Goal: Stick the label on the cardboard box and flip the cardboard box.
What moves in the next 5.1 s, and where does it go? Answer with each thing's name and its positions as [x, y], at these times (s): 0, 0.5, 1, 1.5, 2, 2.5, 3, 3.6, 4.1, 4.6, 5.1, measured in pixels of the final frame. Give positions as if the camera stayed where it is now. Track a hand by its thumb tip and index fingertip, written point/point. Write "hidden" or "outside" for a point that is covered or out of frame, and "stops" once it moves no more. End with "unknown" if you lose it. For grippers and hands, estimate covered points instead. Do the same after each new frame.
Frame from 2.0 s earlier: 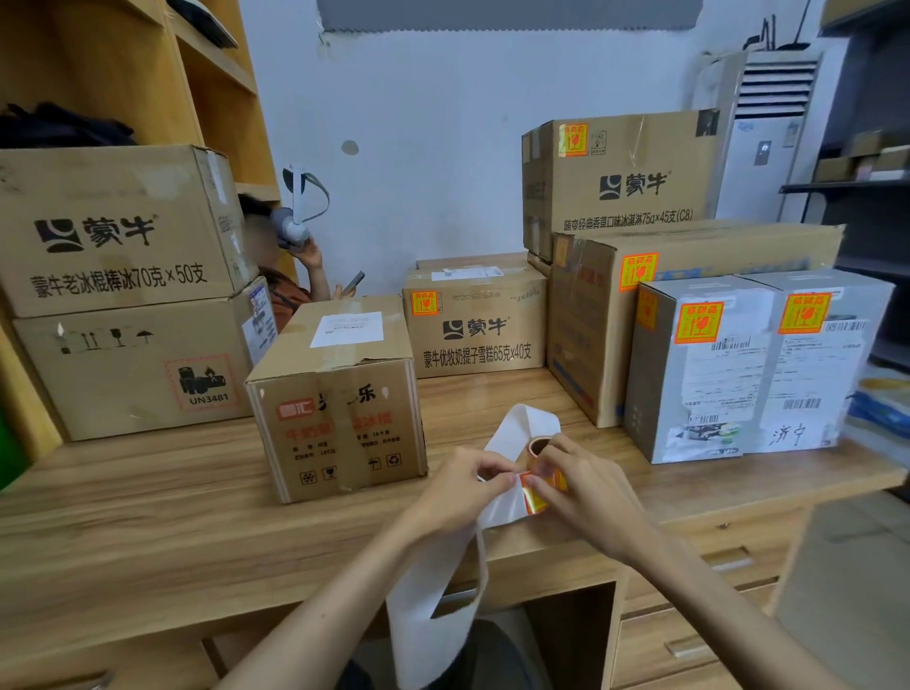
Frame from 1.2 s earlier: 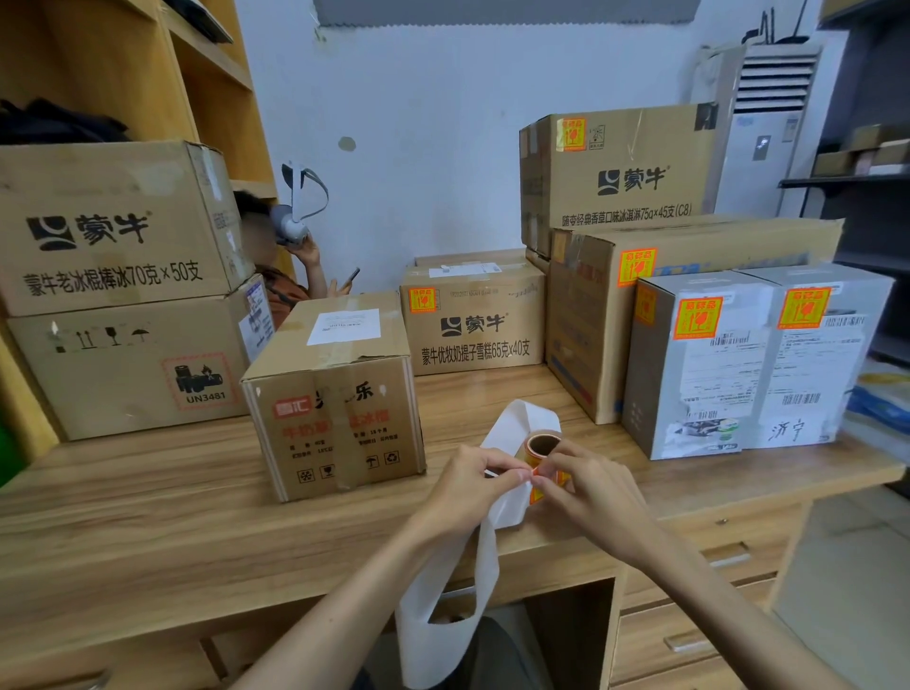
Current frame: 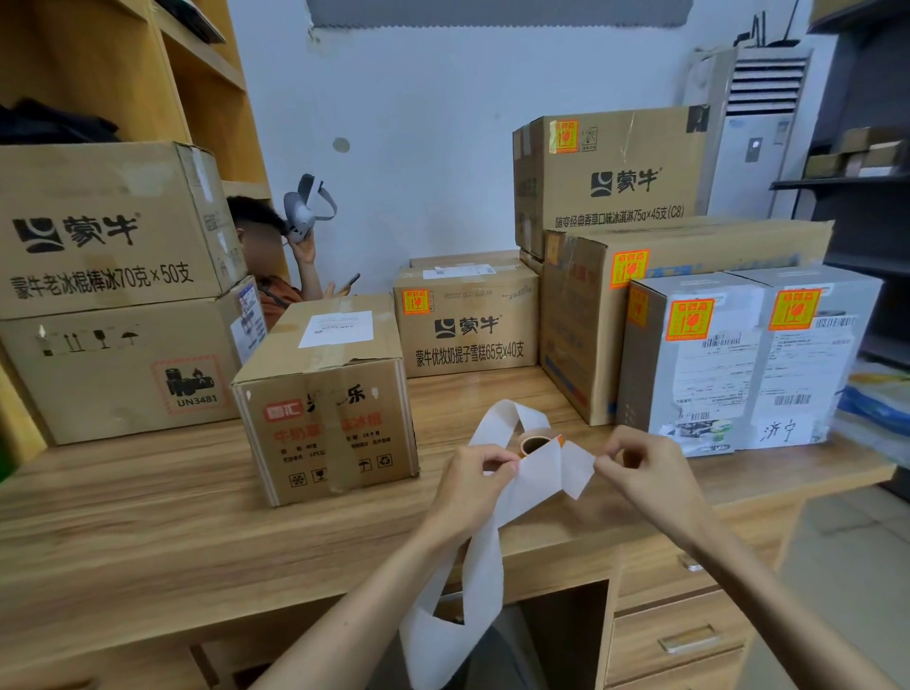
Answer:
orange fragile sticker: [576, 469] [571, 420] [421, 384] [332, 370] [317, 383] [301, 383] [315, 387] [276, 385] [270, 405] stops
left hand: [514, 460]/[524, 459] [533, 463]/[543, 453] [429, 414]/[416, 398] [324, 379]/[324, 379] [299, 392]/[301, 382] [277, 393]/[285, 389] [287, 388]/[290, 373] [252, 390]/[252, 388] [250, 404]/[249, 408] stops
right hand: [597, 466]/[609, 476] [597, 423]/[601, 435] [442, 388]/[445, 401] [354, 361]/[357, 390] [344, 379]/[343, 385] [326, 379]/[329, 380] [334, 380]/[332, 385] [305, 380]/[306, 385] [292, 404]/[299, 408] [290, 409]/[294, 409] [294, 405]/[300, 404]

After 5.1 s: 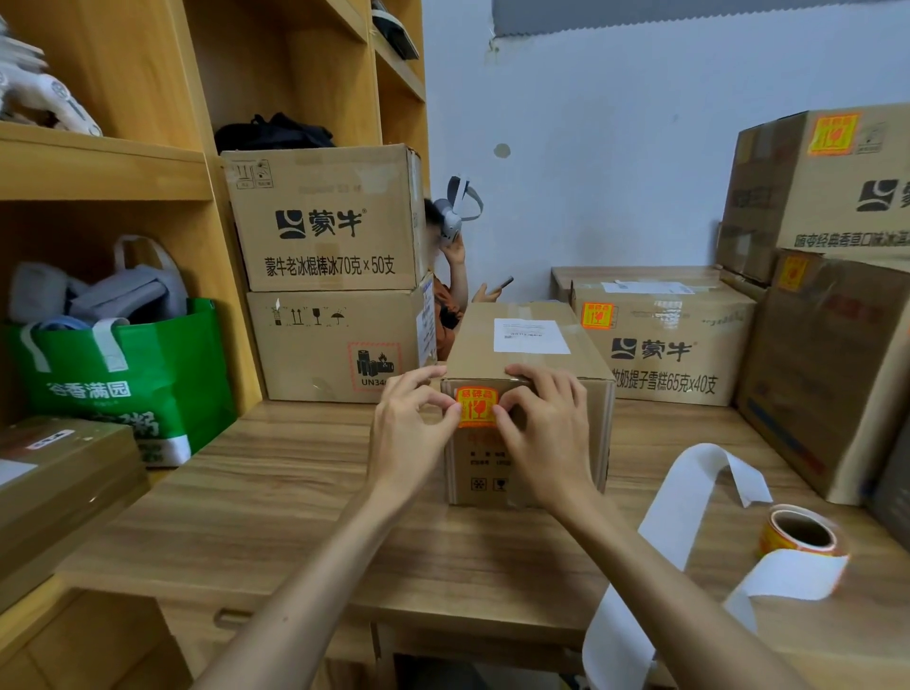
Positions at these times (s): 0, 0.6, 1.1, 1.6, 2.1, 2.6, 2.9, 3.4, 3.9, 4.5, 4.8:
cardboard box with red logo: [528, 403] [528, 402] [529, 405] [528, 407] [527, 406] [512, 412] [453, 426] [443, 436] [468, 428] [543, 405] [591, 400]
orange fragile sticker: [476, 407] [477, 404] [482, 409] [482, 408] [482, 407] [467, 413] [385, 424] hidden hidden hidden hidden
left hand: [457, 405]/[456, 410] [457, 402]/[436, 400] [467, 391]/[462, 371] [466, 407]/[462, 373] [466, 425]/[458, 371] [454, 429]/[445, 376] [373, 439]/[371, 378] [405, 469]/[378, 407] [355, 442]/[350, 383] [460, 393]/[457, 349] [519, 380]/[517, 341]
right hand: [494, 410]/[502, 410] [500, 403]/[517, 391] [501, 388]/[519, 371] [500, 407]/[519, 377] [501, 423]/[521, 375] [528, 403]/[535, 350] [524, 428]/[521, 376] [431, 430]/[431, 404] [583, 380]/[597, 341] [655, 383]/[668, 349] [709, 377]/[727, 355]

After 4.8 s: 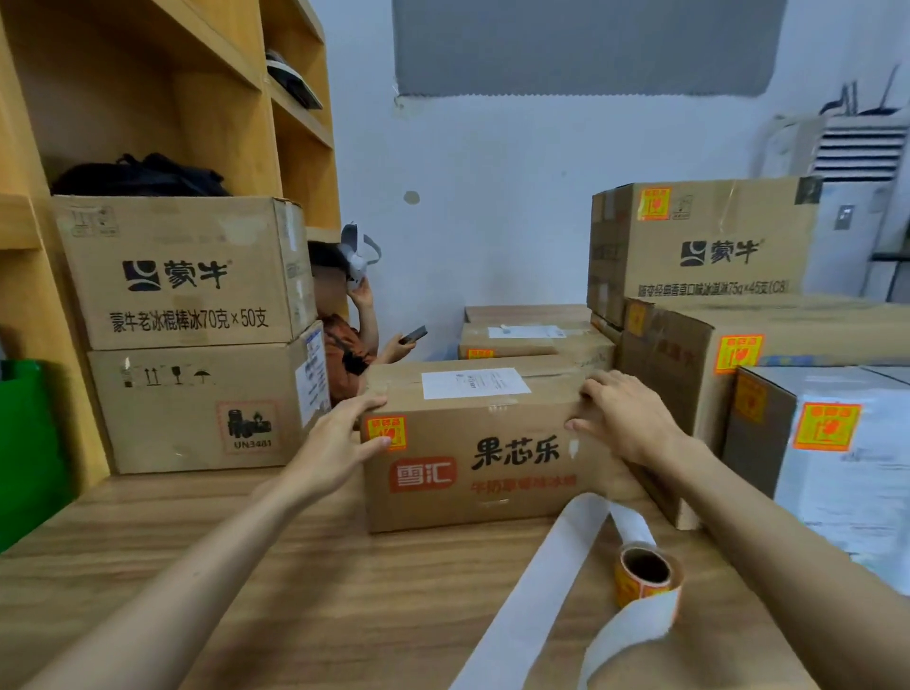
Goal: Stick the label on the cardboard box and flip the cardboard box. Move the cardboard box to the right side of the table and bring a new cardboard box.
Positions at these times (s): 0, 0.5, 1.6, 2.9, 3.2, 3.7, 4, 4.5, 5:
cardboard box with red logo: [483, 444] [542, 434] [562, 450] stops
Mengniu 70g popsicle cardboard box: [185, 273] [185, 273] [178, 273] [200, 279] [223, 276] [259, 376] [277, 478] [304, 503] [280, 524]
left hand: [388, 438]/[388, 396] [448, 425]/[445, 386] [124, 324]/[101, 294] [129, 305]/[84, 276] [132, 302]/[88, 252] [140, 437]/[71, 348] [180, 547]/[112, 468] [215, 585]/[146, 501] [478, 582]/[457, 518]
right hand: [566, 421]/[582, 399] [617, 422]/[625, 393] [326, 326]/[348, 316] [254, 292]/[289, 274] [301, 297]/[335, 283] [362, 415]/[392, 374] [382, 495]/[411, 454] [411, 520]/[440, 490] [542, 545]/[544, 533]

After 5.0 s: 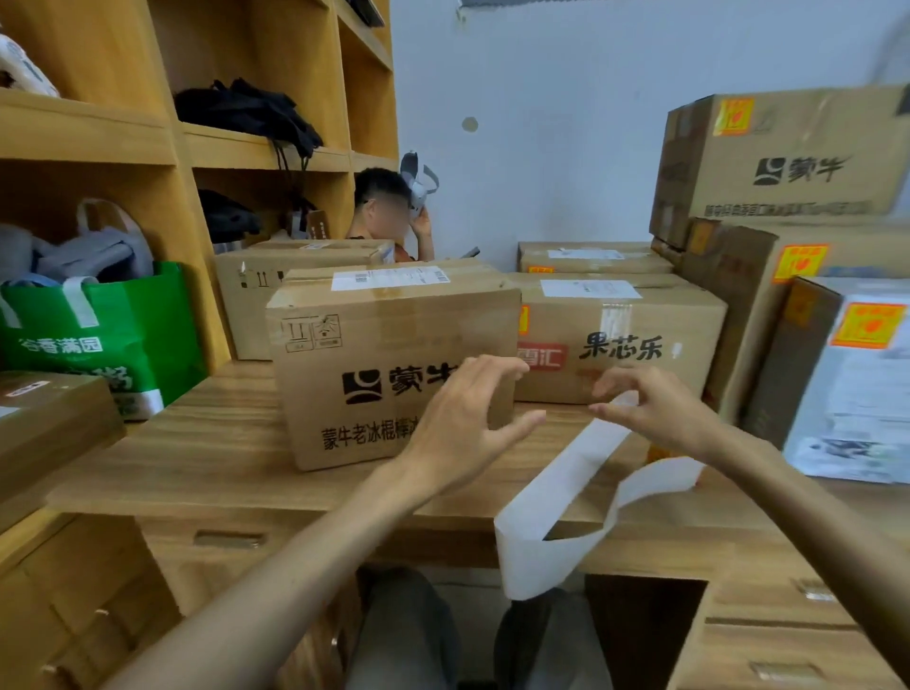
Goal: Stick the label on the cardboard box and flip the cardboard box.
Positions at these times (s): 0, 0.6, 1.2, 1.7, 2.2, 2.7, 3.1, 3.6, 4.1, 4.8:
orange label roll with white backing strip: [668, 460] [675, 450] [642, 458] [640, 458] [637, 454] [652, 453] [651, 445] stops
orange fragile sticker: hidden hidden [631, 470] [630, 467] [619, 464] [619, 462] [616, 464] [612, 465] [611, 471] [646, 468]
left hand: [541, 411]/[525, 371] [642, 461]/[647, 471] [552, 432]/[589, 420] [562, 446]/[602, 419] [598, 439]/[601, 442] [595, 440]/[599, 451] [596, 439]/[600, 448] [607, 445]/[618, 456] [608, 452]/[619, 458] [594, 438]/[602, 441]
right hand: [589, 409]/[591, 402] [692, 463]/[668, 444] [628, 464]/[626, 454] [629, 459]/[627, 454] [622, 455]/[628, 449] [640, 450]/[639, 440] [612, 461]/[629, 463] [607, 456]/[621, 467] [612, 460]/[617, 470] [664, 474]/[674, 485]

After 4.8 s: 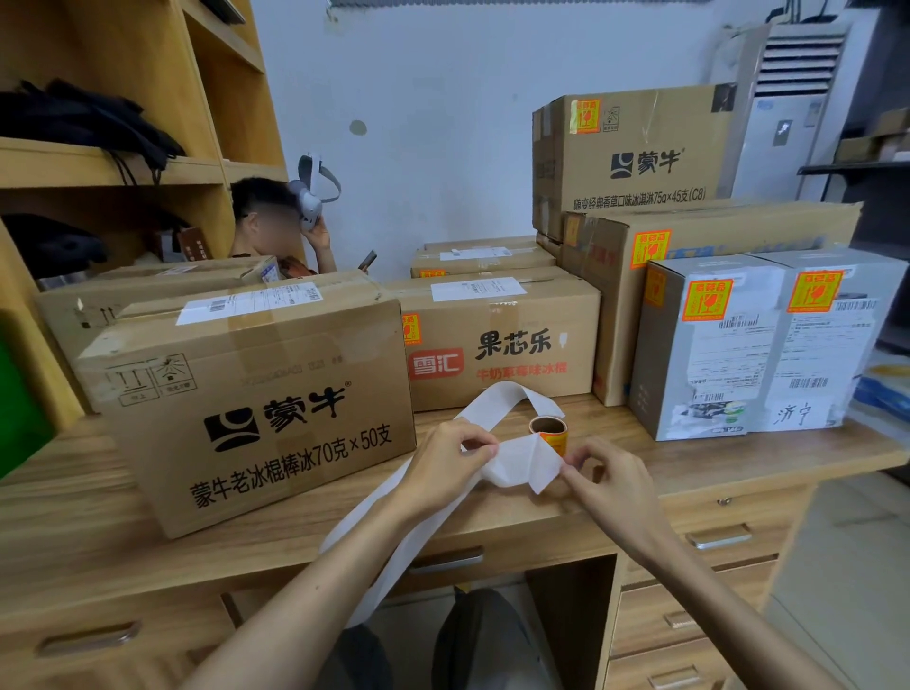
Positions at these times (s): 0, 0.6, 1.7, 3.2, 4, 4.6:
orange fragile sticker: [543, 464] [572, 443] [376, 373] [132, 384] [139, 382] [138, 380]
left hand: [494, 441]/[503, 443] [488, 433]/[492, 420] [363, 355]/[373, 363] [105, 381]/[111, 379] [118, 381]/[116, 388] [116, 383]/[89, 394]
right hand: [560, 466]/[568, 476] [598, 452]/[608, 459] [395, 380]/[418, 381] [157, 377]/[164, 383] [165, 378]/[171, 384] [168, 379]/[180, 381]

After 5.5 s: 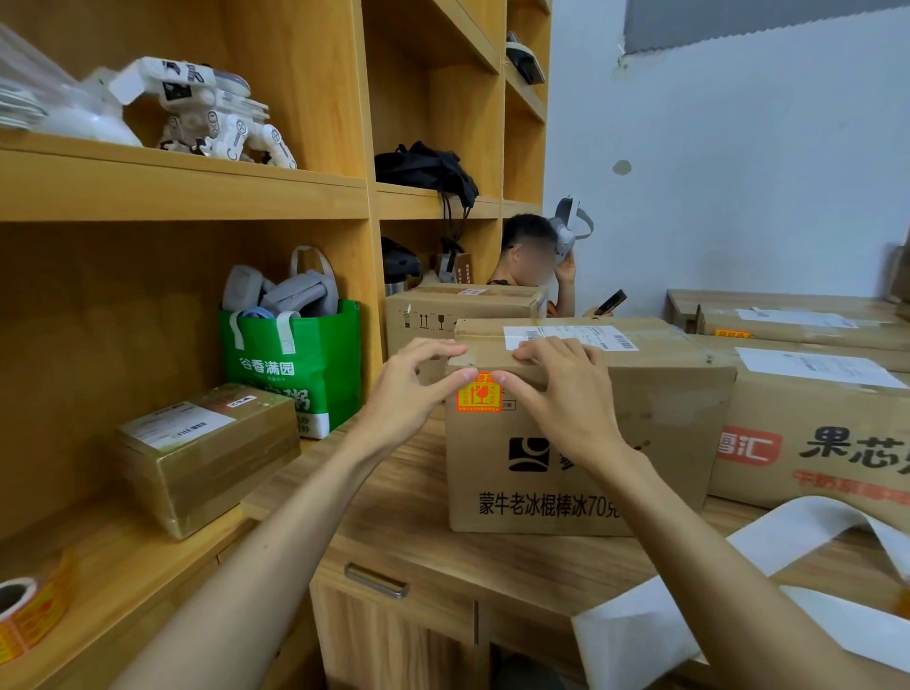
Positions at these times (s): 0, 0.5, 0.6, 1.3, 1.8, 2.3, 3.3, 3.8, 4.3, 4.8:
Mengniu 70g popsicle cardboard box: [587, 430] [587, 429] [587, 428] [586, 429] [574, 422] [569, 448] [519, 442] [598, 429] stops
orange fragile sticker: [479, 393] [479, 390] [478, 391] [479, 392] [485, 402] [538, 422] hidden hidden hidden hidden
left hand: [472, 370]/[468, 346] [463, 381]/[467, 343] [467, 390]/[466, 344] [468, 397]/[465, 341] [469, 400]/[464, 348] [486, 376]/[488, 359] [445, 410]/[450, 354] [529, 402]/[530, 347] [658, 447]/[664, 407] outside
right hand: [497, 371]/[518, 361] [497, 381]/[517, 359] [494, 392]/[518, 359] [498, 384]/[518, 359] [506, 390]/[516, 361] [527, 412]/[531, 364] [581, 406]/[581, 355] [677, 401]/[673, 351] [751, 432]/[749, 404] outside

